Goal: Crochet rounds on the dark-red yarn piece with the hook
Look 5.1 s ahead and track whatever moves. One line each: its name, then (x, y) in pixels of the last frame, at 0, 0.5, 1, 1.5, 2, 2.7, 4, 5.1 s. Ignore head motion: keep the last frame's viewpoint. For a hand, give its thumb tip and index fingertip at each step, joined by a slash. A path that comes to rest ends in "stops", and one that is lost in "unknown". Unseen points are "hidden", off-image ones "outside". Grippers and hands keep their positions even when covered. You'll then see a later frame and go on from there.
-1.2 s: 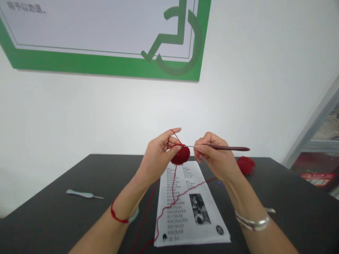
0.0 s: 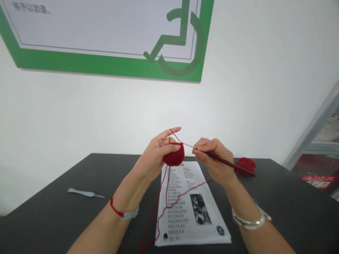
dark-red round crochet piece: (174, 155) (170, 159) (169, 161) (187, 161) (189, 159) (185, 157) (182, 152) (182, 151)
crochet hook with dark-red handle: (218, 159) (220, 155) (219, 154) (216, 157) (216, 150) (217, 152) (210, 170) (209, 167)
left hand: (183, 147)/(181, 129) (182, 152)/(184, 136) (182, 155)/(186, 141) (194, 151)/(189, 134) (190, 148)/(189, 136) (189, 147)/(184, 134) (183, 144)/(174, 127) (179, 147)/(177, 127)
right hand: (195, 153)/(200, 155) (196, 154)/(204, 155) (198, 158)/(206, 157) (192, 151)/(192, 152) (194, 152)/(199, 149) (196, 148)/(199, 147) (189, 153)/(191, 158) (189, 151)/(190, 154)

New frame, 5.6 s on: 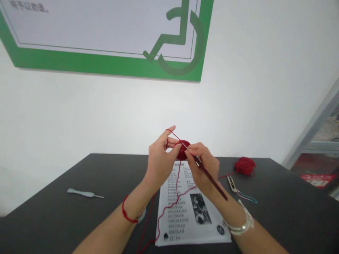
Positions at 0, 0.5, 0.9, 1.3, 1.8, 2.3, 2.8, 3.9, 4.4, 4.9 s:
dark-red round crochet piece: (183, 150) (183, 154) (186, 158) (190, 158) (184, 157) (185, 154) (182, 154) (178, 150) (186, 159) (179, 155)
crochet hook with dark-red handle: (204, 170) (214, 150) (213, 156) (214, 152) (219, 153) (219, 158) (209, 164) (218, 153) stops
left hand: (182, 144)/(176, 127) (187, 147)/(179, 128) (189, 149)/(183, 131) (191, 150)/(187, 133) (187, 147)/(179, 130) (185, 146)/(177, 127) (187, 146)/(177, 127) (177, 144)/(180, 126) (191, 150)/(187, 130) (186, 147)/(184, 133)
right hand: (187, 152)/(189, 157) (194, 144)/(199, 149) (191, 146)/(190, 150) (192, 149)/(196, 148) (197, 149)/(203, 151) (195, 149)/(200, 153) (188, 150)/(189, 153) (194, 146)/(197, 152) (193, 147)/(197, 151) (196, 147)/(202, 150)

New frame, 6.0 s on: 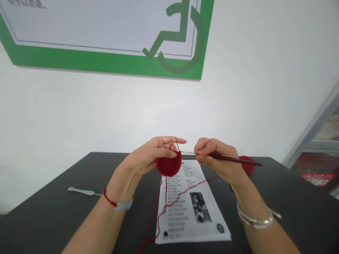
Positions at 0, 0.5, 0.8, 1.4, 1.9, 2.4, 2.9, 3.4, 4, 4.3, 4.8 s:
dark-red round crochet piece: (169, 164) (181, 154) (181, 154) (179, 154) (180, 151) (182, 156) (179, 149) (177, 148) (186, 158) (184, 155) (174, 153)
crochet hook with dark-red handle: (221, 157) (213, 145) (216, 147) (219, 152) (211, 168) (209, 168) (213, 163) (212, 173) (218, 160) (206, 173) (217, 161)
left hand: (180, 157)/(187, 145) (185, 147)/(186, 133) (189, 148)/(187, 136) (186, 146)/(184, 135) (184, 143)/(183, 131) (191, 150)/(189, 136) (181, 141)/(179, 126) (175, 142)/(184, 131) (192, 149)/(190, 130) (192, 146)/(189, 135) (182, 144)/(182, 130)
right hand: (196, 159)/(202, 160) (198, 141)/(203, 148) (197, 142)/(201, 147) (197, 146)/(201, 150) (189, 151)/(191, 155) (188, 154)/(189, 159) (190, 150)/(193, 154) (191, 159)/(191, 168) (191, 149)/(195, 154) (191, 152)/(190, 158) (193, 152)/(196, 155)

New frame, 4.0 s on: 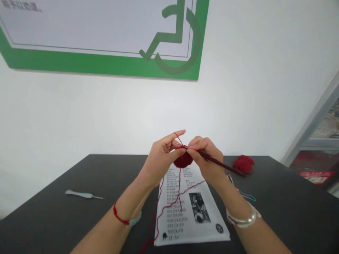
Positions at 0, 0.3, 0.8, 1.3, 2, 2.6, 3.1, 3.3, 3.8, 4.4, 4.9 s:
dark-red round crochet piece: (183, 159) (180, 156) (171, 153) (164, 158) (179, 153) (178, 152) (177, 151) (178, 151) (177, 155) (173, 147) (179, 150)
crochet hook with dark-red handle: (214, 160) (202, 173) (212, 161) (216, 158) (214, 145) (218, 152) (212, 166) (206, 172) (194, 170) (202, 164) (207, 143)
left hand: (188, 149)/(186, 131) (188, 146)/(186, 135) (178, 144)/(178, 130) (174, 149)/(179, 137) (186, 147)/(184, 135) (182, 145)/(181, 132) (181, 144)/(179, 131) (181, 144)/(179, 131) (184, 147)/(182, 134) (173, 142)/(177, 129) (180, 144)/(181, 130)
right hand: (187, 150)/(191, 154) (187, 152)/(186, 158) (189, 153)/(192, 156) (191, 157)/(196, 158) (195, 140)/(199, 145) (193, 146)/(198, 150) (188, 151)/(191, 155) (185, 153)/(186, 158) (182, 153)/(180, 159) (185, 152)/(185, 157) (191, 141)/(196, 146)

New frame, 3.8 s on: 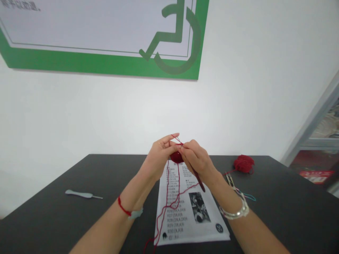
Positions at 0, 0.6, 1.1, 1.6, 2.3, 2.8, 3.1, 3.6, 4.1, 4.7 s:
dark-red round crochet piece: (177, 155) (172, 147) (178, 150) (181, 153) (180, 140) (179, 142) (175, 142) (174, 146) (170, 147) (167, 150)
crochet hook with dark-red handle: (193, 169) (201, 164) (206, 143) (203, 170) (215, 138) (214, 140) (214, 134) (218, 146) (217, 146) (214, 148)
left hand: (183, 146)/(182, 134) (173, 142)/(176, 129) (179, 144)/(180, 130) (189, 145)/(186, 134) (187, 131)/(184, 121) (187, 130)/(184, 123) (186, 133)/(183, 123) (185, 137)/(184, 127) (181, 140)/(184, 130) (178, 143)/(183, 136)
right hand: (182, 153)/(179, 159) (184, 152)/(184, 157) (191, 141)/(196, 146) (187, 153)/(187, 158) (194, 134)/(197, 134) (192, 136)/(195, 137) (195, 134)/(199, 135) (194, 142)/(199, 144) (193, 146)/(197, 147) (192, 147)/(196, 151)

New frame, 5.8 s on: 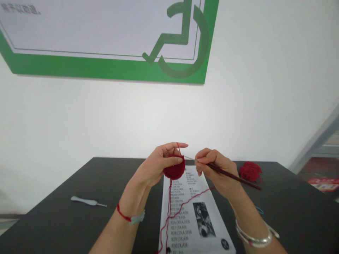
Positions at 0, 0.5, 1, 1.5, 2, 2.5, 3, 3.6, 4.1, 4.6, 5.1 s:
dark-red round crochet piece: (174, 169) (177, 166) (181, 164) (181, 162) (183, 164) (183, 165) (184, 167) (184, 168) (184, 164) (182, 159) (182, 162)
crochet hook with dark-red handle: (222, 171) (224, 168) (225, 163) (226, 162) (230, 166) (230, 163) (231, 162) (228, 157) (233, 167) (217, 190) (226, 181)
left hand: (186, 161)/(189, 148) (186, 156)/(187, 142) (189, 156)/(189, 143) (188, 156)/(189, 150) (190, 158)/(191, 157) (191, 158)/(191, 155) (192, 159)/(193, 159) (192, 160)/(192, 160) (189, 158)/(190, 157) (189, 153)/(187, 151) (187, 153)/(187, 154)
right hand: (196, 165)/(201, 168) (199, 162)/(204, 163) (202, 158)/(208, 159) (202, 157)/(210, 159) (203, 163)/(209, 163) (204, 160)/(210, 160) (206, 158)/(214, 161) (207, 154)/(215, 158) (203, 159)/(210, 162) (198, 164)/(196, 170) (199, 160)/(202, 164)

